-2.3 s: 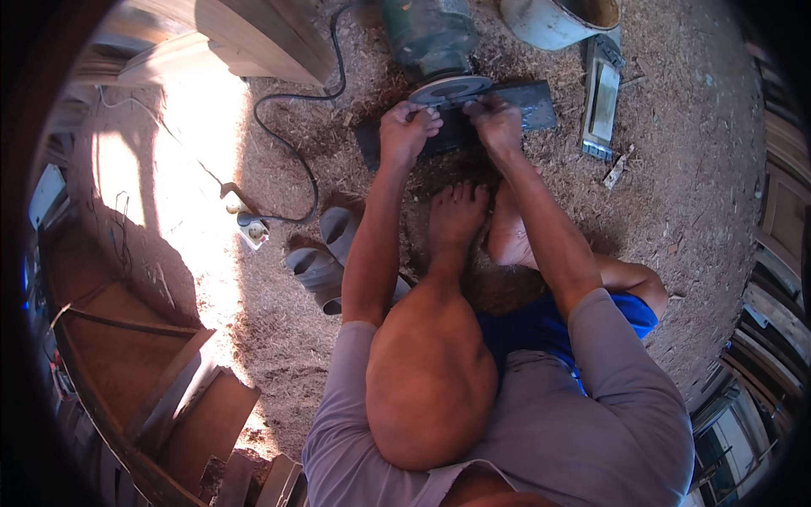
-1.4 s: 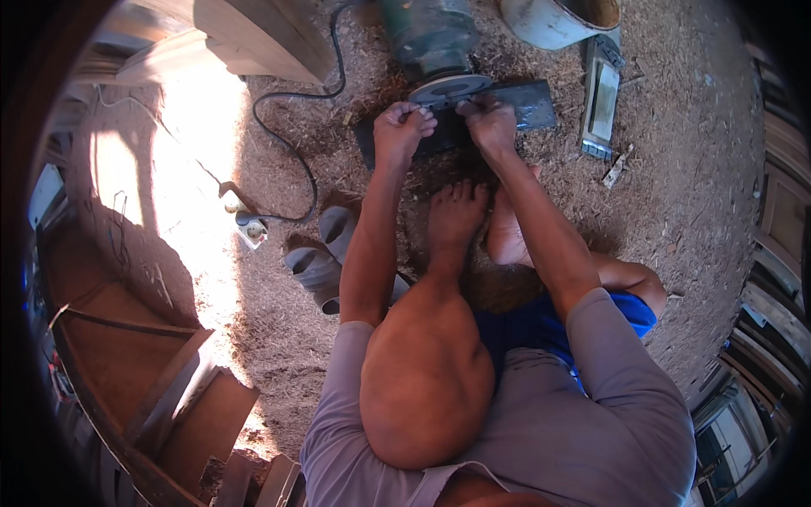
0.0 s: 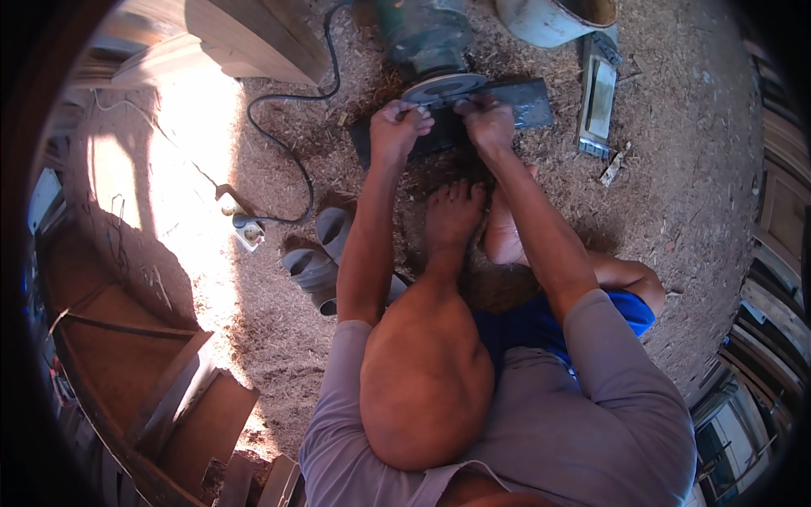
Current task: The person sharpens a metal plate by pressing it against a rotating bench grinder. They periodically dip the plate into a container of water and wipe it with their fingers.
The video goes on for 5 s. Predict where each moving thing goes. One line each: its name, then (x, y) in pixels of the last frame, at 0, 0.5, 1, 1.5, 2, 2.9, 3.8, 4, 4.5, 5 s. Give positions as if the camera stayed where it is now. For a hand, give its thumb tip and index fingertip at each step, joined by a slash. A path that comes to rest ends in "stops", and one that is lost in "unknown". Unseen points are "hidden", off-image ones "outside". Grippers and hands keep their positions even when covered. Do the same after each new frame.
slotted metal blade plate: (438, 106) (447, 162) outside hidden hidden (423, 140) (429, 161) (441, 165) (463, 161) (461, 160)
left hand: (421, 107)/(421, 106) (420, 152)/(420, 149) (371, 160)/(377, 144) (326, 184)/(332, 161) (350, 186)/(347, 167) (408, 134)/(401, 125) (443, 198)/(427, 130) (448, 193)/(441, 141) (473, 175)/(468, 154) (473, 181)/(467, 151)
right hand: (459, 106)/(473, 104) (473, 160)/(462, 162) (585, 9)/(583, 5) (553, 8)/(555, 12) outside (434, 144)/(429, 141) (447, 168)/(442, 174) (460, 171)/(452, 176) (484, 163)/(474, 170) (483, 164)/(472, 172)

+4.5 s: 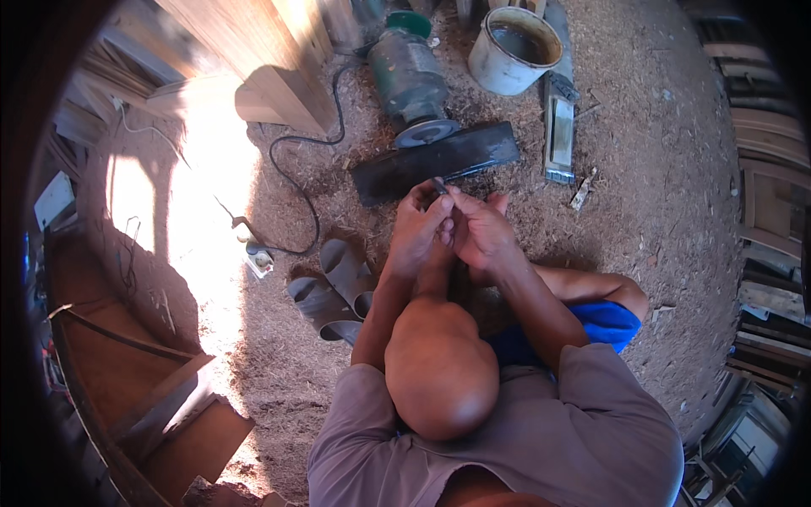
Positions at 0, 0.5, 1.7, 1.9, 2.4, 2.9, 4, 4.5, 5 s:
slotted metal blade plate: (440, 188) (438, 187) (426, 219) (427, 220) (433, 210) (452, 202) (445, 164) (436, 154) (434, 150)
left hand: (447, 197)/(445, 185) (448, 201)/(443, 181) (394, 204)/(428, 192) (395, 205)/(426, 196) (414, 197)/(426, 184) (444, 198)/(450, 199) (425, 172)/(423, 171) (418, 160)/(417, 161) (417, 157)/(417, 158)
right hand: (456, 187)/(448, 194) (455, 189)/(448, 196) (440, 223)/(436, 222) (440, 225)/(436, 223) (449, 212)/(446, 214) (465, 202)/(459, 212) (461, 168)/(461, 166) (452, 155)/(456, 151) (449, 150)/(452, 148)

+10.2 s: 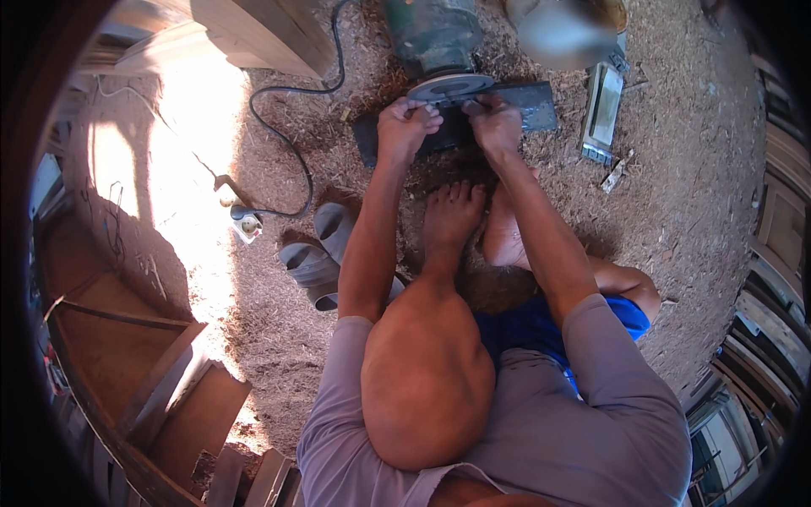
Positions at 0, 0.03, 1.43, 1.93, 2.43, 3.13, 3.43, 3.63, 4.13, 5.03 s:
slotted metal blade plate: (450, 104) (450, 104) (438, 104) (434, 106) (432, 107) (421, 108) (415, 131) (404, 159) (446, 191) (485, 191)
left hand: (428, 105)/(429, 105) (428, 105)/(428, 105) (418, 107)/(419, 107) (415, 108)/(414, 107) (412, 109)/(412, 108) (403, 111)/(404, 111) (391, 135)/(390, 131) (384, 150)/(381, 139) (430, 163)/(439, 155) (469, 171)/(477, 160)
right hand: (468, 106)/(481, 101) (467, 106)/(481, 101) (457, 104)/(466, 101) (452, 106)/(462, 102) (449, 106)/(458, 104) (444, 107)/(452, 108) (434, 138)/(434, 131) (435, 178)/(430, 167) (472, 247)/(470, 229) (501, 234)/(506, 220)

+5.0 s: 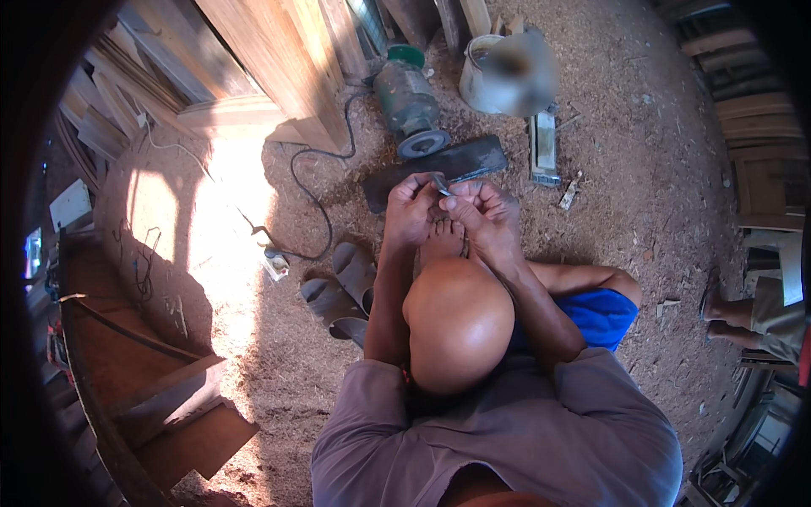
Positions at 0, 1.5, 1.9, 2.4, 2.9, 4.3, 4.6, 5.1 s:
slotted metal blade plate: (442, 186) (474, 174) (479, 178) (478, 176) (479, 172) (464, 189) (462, 189) (459, 196)
left hand: (434, 183)/(439, 177) (458, 150)/(472, 149) (476, 183)/(481, 163) (482, 208)/(484, 153) (488, 185)/(482, 174) (456, 202)/(491, 184) (455, 201)/(486, 187) (445, 196)/(478, 196)
right hand: (451, 199)/(454, 192) (484, 190)/(486, 186) (480, 194)/(482, 193) (488, 190)/(478, 185) (493, 179)/(485, 182) (477, 200)/(468, 200) (477, 199)/(469, 197) (472, 206)/(467, 209)

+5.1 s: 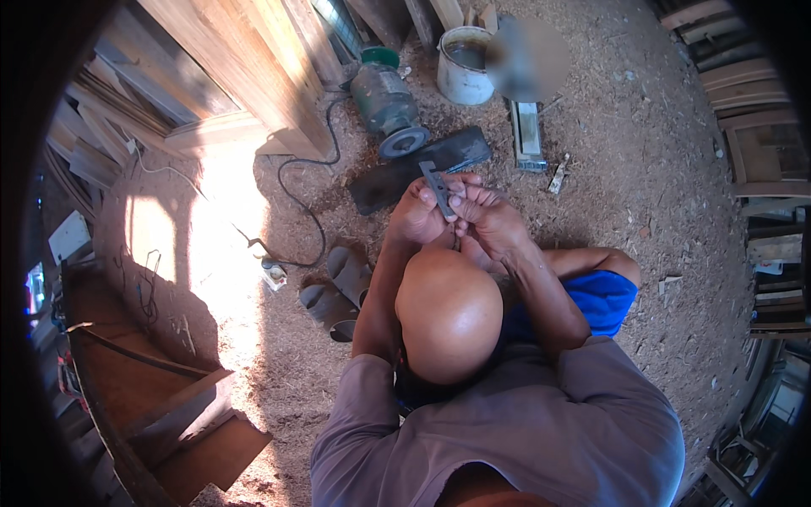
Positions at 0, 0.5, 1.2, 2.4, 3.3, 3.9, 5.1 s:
left hand: (423, 192)/(457, 188) (418, 187)/(454, 183) (414, 186)/(448, 185) (424, 174)/(435, 168) (433, 172)/(438, 171) (434, 174)/(440, 174) (407, 183)/(431, 172)
right hand: (453, 198)/(449, 202) (455, 199)/(454, 207) (455, 203)/(453, 210) (464, 205)/(460, 208) (461, 184)/(455, 198) (464, 180)/(453, 194) (451, 205)/(446, 206)

